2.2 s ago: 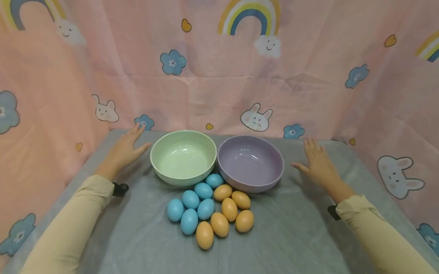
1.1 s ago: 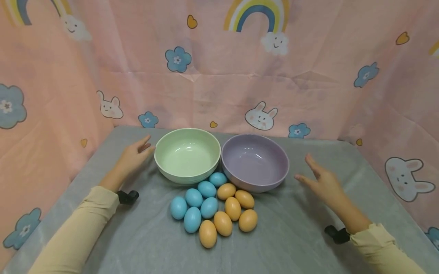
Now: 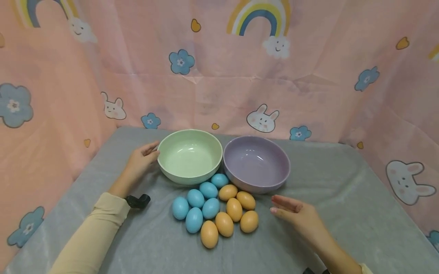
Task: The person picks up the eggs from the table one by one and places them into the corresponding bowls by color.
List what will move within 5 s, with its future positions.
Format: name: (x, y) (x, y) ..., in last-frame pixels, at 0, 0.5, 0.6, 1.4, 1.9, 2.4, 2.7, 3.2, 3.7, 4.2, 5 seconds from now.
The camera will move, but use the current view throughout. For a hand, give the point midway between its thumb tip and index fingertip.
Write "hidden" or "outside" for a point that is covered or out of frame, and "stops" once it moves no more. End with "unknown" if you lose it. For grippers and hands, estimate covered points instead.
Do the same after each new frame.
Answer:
orange egg: (250, 221) (250, 221) (250, 221) (249, 222) (249, 222) (250, 222) (250, 222) (250, 222) (252, 222) (253, 204) (258, 173)
right hand: (276, 200) (264, 204) (264, 206) (259, 216) (258, 218) (256, 217) (255, 218) (255, 218) (258, 217) (259, 199) (265, 168)

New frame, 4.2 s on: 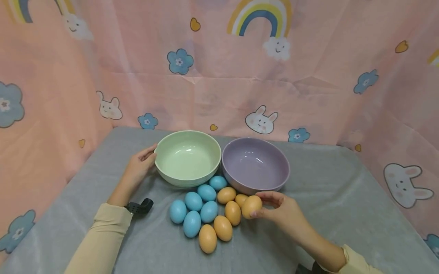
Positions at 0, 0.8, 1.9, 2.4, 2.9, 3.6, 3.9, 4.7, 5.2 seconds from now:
orange egg: (252, 207) (258, 176) (250, 157) (247, 157) (245, 160) (243, 163) stops
right hand: (258, 202) (265, 170) (257, 154) (255, 154) (253, 156) (251, 160) stops

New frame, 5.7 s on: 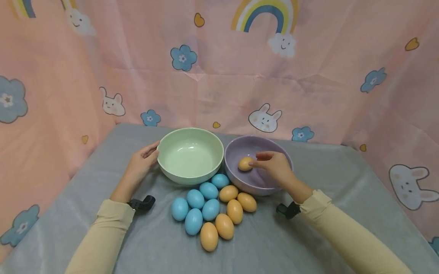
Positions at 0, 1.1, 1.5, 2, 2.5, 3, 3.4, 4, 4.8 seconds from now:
right hand: (259, 158) (268, 190) (266, 197) (265, 201) (263, 201) (260, 202) (258, 202) (256, 201) (260, 200)

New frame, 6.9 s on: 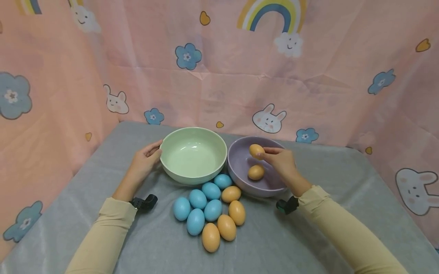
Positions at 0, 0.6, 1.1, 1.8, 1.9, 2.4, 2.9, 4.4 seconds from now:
orange egg: (257, 151) (255, 156) (254, 158) stops
right hand: (266, 151) (264, 155) (263, 157) (262, 159) (262, 159) (261, 154) (259, 173) (248, 208)

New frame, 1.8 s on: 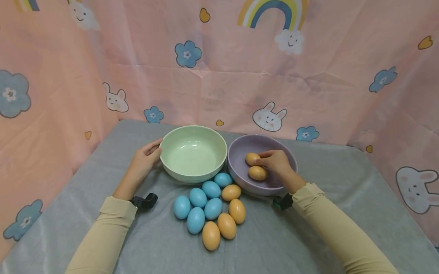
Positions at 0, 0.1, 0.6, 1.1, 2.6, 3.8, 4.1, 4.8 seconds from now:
orange egg: (237, 211) (237, 211) (237, 211) (237, 211) (237, 211) (238, 209) (241, 205) (246, 192)
right hand: (262, 158) (262, 157) (261, 152) (260, 172) (248, 207) (244, 204) (247, 200) (252, 186)

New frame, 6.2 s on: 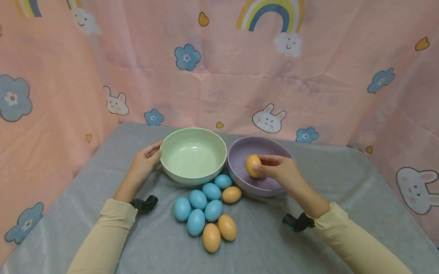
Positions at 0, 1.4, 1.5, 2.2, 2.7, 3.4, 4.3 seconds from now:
orange egg: (254, 166) (248, 169) (247, 170) (245, 173) (245, 175) (251, 176) (251, 176)
right hand: (260, 161) (253, 165) (252, 165) (251, 171) (251, 173) (254, 165) (248, 189)

